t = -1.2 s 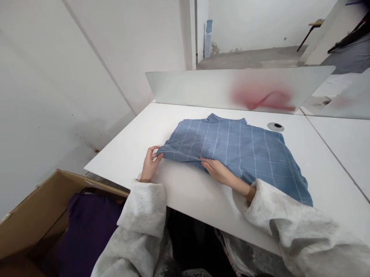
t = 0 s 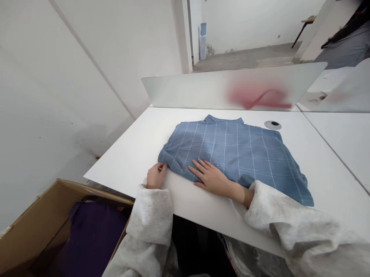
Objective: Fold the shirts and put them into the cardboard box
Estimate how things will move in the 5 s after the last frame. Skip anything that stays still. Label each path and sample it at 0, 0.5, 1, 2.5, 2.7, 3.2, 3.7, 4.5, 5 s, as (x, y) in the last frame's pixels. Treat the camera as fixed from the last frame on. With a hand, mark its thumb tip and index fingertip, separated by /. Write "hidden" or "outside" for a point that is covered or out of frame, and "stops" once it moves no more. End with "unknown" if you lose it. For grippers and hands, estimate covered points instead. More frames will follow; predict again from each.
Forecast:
blue checked shirt: (228, 152) (230, 152) (230, 152) (225, 156) (225, 156) (225, 156) (225, 156) (207, 155) (185, 147)
left hand: (166, 164)/(166, 171) (154, 167)/(155, 171) (158, 169)/(154, 169) (176, 152)/(172, 143) (173, 152)/(169, 143) (219, 170)/(215, 156) (300, 195)/(292, 172) (268, 147)/(279, 149) (162, 150)/(174, 141)

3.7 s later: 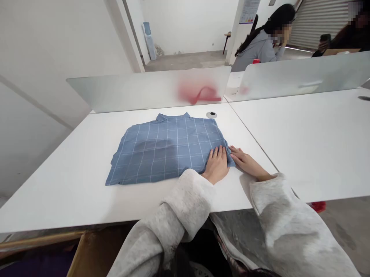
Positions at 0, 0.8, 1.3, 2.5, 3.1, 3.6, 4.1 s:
blue checked shirt: (169, 149) (154, 152) (132, 151) (121, 164) (120, 164) (141, 166) (145, 171)
left hand: (230, 162)/(225, 148) (203, 133)/(211, 133) (107, 160)/(123, 147) unknown
right hand: (230, 156)/(223, 153) (190, 139)/(188, 132) (131, 129)/(136, 121) (163, 175)/(142, 172) (162, 174)/(145, 174) (169, 191)/(158, 185) (146, 140)/(142, 139)

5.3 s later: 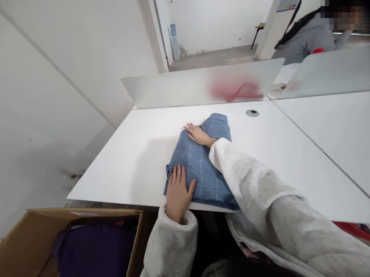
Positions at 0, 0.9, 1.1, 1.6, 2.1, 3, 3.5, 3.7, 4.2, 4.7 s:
left hand: (193, 181)/(183, 168) (216, 176)/(222, 165) (215, 178)/(220, 171) (214, 177)/(212, 179) (192, 183)/(192, 173) (225, 168)/(221, 158) (223, 175)/(218, 162) (224, 176)/(219, 162) (226, 176)/(220, 161) (217, 170)/(213, 159)
right hand: (188, 135)/(184, 128) (210, 138)/(209, 129) (209, 139)/(209, 131) unknown

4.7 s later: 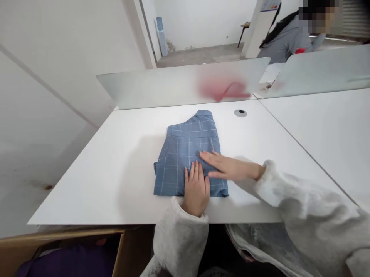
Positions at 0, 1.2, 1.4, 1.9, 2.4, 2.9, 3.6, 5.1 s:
left hand: (207, 177)/(202, 164) (213, 186)/(214, 171) (208, 188)/(210, 170) (229, 191)/(233, 181) (234, 196)/(230, 194) (210, 160)/(208, 148) (175, 156)/(167, 147) (172, 136)/(162, 132)
right hand: (208, 175)/(198, 155) (226, 187)/(221, 164) (227, 189)/(224, 167) (216, 153)/(210, 150) (198, 130)/(202, 120) (205, 123)/(202, 119) unknown

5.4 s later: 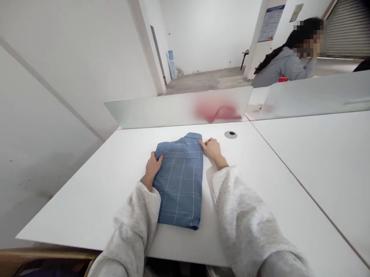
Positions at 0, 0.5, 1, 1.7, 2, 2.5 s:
blue checked shirt: (180, 178) (179, 182) hidden hidden outside outside
right hand: (200, 142)/(204, 147) (186, 146)/(185, 144) unknown

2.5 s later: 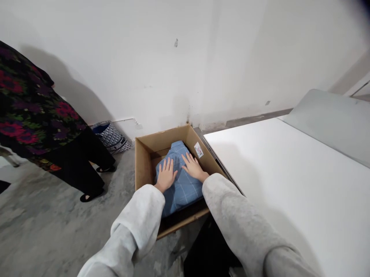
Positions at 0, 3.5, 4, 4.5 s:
blue checked shirt: (178, 181) hidden (187, 177) (186, 175)
right hand: (183, 166)/(182, 155) (220, 208)/(223, 204) (220, 206)/(223, 202) (216, 202)/(219, 198)

